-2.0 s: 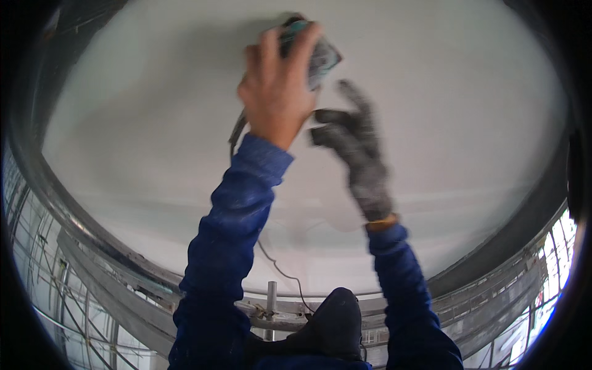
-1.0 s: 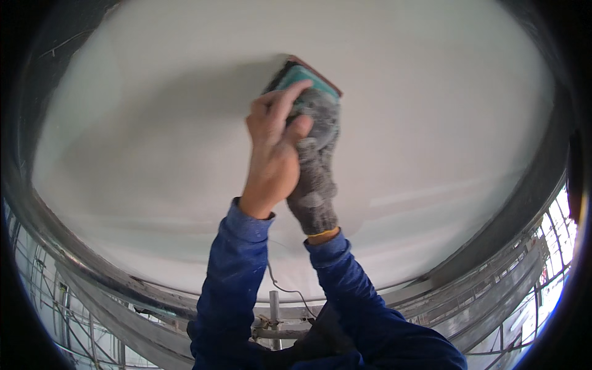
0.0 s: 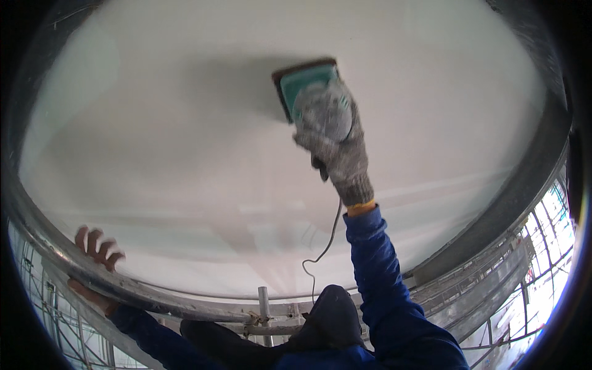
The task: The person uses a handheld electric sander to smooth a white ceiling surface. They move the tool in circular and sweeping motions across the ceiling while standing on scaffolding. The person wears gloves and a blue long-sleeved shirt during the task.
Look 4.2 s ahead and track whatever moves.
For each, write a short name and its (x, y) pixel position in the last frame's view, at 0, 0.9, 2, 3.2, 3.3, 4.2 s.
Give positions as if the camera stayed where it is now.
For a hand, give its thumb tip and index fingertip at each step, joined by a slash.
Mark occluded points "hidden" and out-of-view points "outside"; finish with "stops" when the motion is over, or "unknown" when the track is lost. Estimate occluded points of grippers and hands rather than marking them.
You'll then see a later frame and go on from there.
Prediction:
teal corded electric sander: (314, 100) (269, 83) (336, 106) (160, 47) (222, 32) outside
left hand: (69, 283)/(81, 230) (91, 288)/(109, 268) (94, 293)/(109, 272) (102, 284)/(118, 253) (99, 282)/(120, 255) (115, 303)/(128, 301)
right hand: (297, 136)/(324, 103) (245, 123)/(278, 76) (335, 139)/(342, 118) (162, 66)/(168, 16) (208, 42)/(242, 11) outside

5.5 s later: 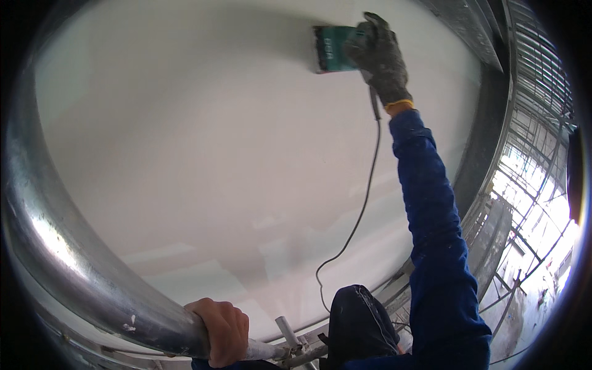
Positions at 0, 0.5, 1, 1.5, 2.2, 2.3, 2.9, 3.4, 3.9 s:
teal corded electric sander: (347, 47) (283, 46) (213, 79) (280, 86) (182, 116) (187, 116) (318, 95) (193, 137) (318, 122)
left hand: (165, 351)/(213, 356) (162, 354)/(216, 361) (157, 349)/(217, 351) (170, 345)/(224, 356) (167, 346)/(221, 352) (164, 348)/(217, 354) (181, 344)/(237, 362) (174, 344)/(234, 355) (184, 346)/(243, 359)
right hand: (345, 47)/(359, 21) (273, 46)/(290, 12) (207, 92)/(212, 54) (282, 102)/(291, 62) (166, 158)/(157, 119) (177, 157)/(166, 120) (315, 100)/(340, 70) (185, 176)/(179, 139) (313, 130)/(338, 100)

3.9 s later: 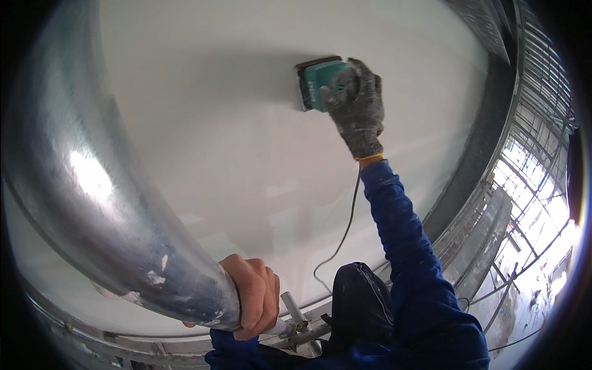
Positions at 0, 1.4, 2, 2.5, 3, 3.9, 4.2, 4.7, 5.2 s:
teal corded electric sander: (329, 84) (269, 73) (279, 95) (291, 96) (375, 91) (333, 124) (359, 125) (337, 121) (310, 111)
left hand: (183, 318)/(251, 331) (180, 323)/(248, 332) (196, 328)/(245, 329) (210, 319)/(256, 330) (230, 332)/(251, 340) (215, 327)/(226, 336) (215, 334)/(223, 341) (213, 334)/(225, 340) (217, 328)/(231, 335)
right hand: (324, 91)/(350, 64) (266, 88)/(280, 48) (281, 114)/(294, 75) (289, 117)/(303, 77) (376, 95)/(402, 77) (329, 143)/(349, 115) (357, 141)/(376, 118) (337, 139)/(353, 110) (308, 133)/(319, 100)

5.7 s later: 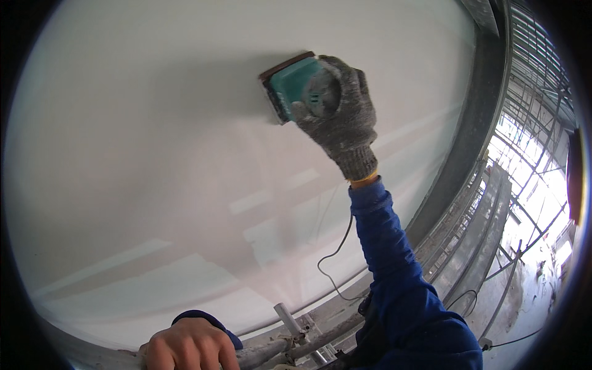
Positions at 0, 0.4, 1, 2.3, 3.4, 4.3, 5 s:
teal corded electric sander: (302, 88) (254, 107) (228, 127) (320, 107) (318, 98) (308, 122) (335, 121)
right hand: (303, 107)/(322, 62) (256, 138)/(262, 88) (227, 161)/(231, 115) (321, 126)/(342, 89) (322, 113)/(347, 76) (310, 144)/(331, 108) (331, 137)/(357, 107)

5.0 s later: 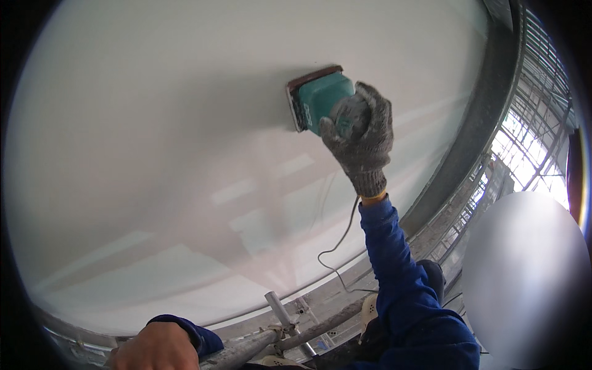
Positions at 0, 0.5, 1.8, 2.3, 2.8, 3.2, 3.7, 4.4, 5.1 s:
teal corded electric sander: (329, 105) (341, 121) (333, 136) (330, 133) (335, 119) (246, 118) (265, 109) (140, 97) (95, 17)
right hand: (325, 122)/(356, 89) (337, 136)/(371, 112) (332, 152)/(361, 128) (326, 153)/(352, 127) (335, 139)/(366, 112) (240, 149)/(255, 101) (256, 134)/(279, 88) (145, 125)/(136, 67) unknown

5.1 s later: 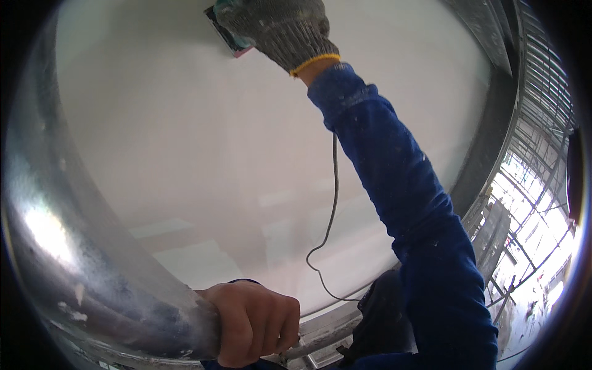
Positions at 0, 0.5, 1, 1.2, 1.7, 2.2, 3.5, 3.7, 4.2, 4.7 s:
teal corded electric sander: (236, 23) outside outside (206, 3) (225, 17) outside (358, 37) (330, 55) (237, 84) (351, 84)
left hand: (221, 359)/(226, 367) (208, 359)/(224, 369) (207, 357)/(227, 369) (201, 353)/(224, 366) (185, 335)/(211, 352) (211, 365)/(215, 365) (222, 366)/outside (225, 350)/(236, 362) (226, 357)/outside (245, 351)/(253, 367)
right hand: (229, 3)/outside outside outside (205, 6)/outside (218, 21)/outside outside (360, 35)/(379, 18) (325, 53)/(344, 26) (207, 100)/(209, 66) (350, 84)/(367, 61)

